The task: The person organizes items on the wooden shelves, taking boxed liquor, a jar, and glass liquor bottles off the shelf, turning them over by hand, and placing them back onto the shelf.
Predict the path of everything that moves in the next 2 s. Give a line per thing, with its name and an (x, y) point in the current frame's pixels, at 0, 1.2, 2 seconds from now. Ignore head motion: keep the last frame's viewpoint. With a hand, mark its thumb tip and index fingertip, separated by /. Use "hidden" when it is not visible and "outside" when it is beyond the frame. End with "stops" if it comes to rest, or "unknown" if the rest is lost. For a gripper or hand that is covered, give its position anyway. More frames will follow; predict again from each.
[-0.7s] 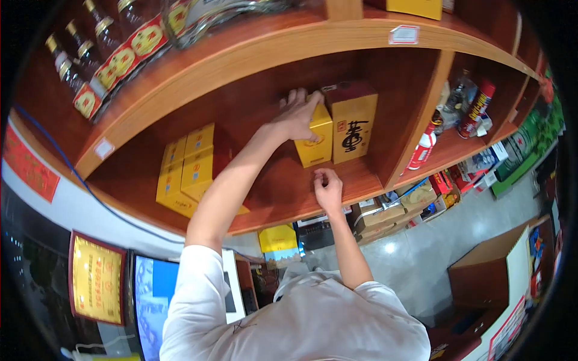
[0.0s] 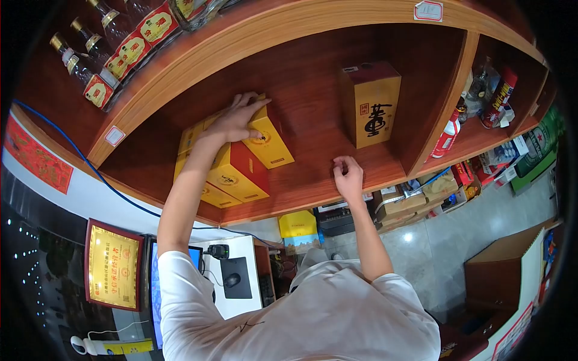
left hand: (259, 136)/(271, 99) (249, 100)/(245, 107) (245, 108)/(245, 105)
right hand: (339, 165)/(337, 160) (287, 164)/(292, 146) (297, 164)/(299, 157)

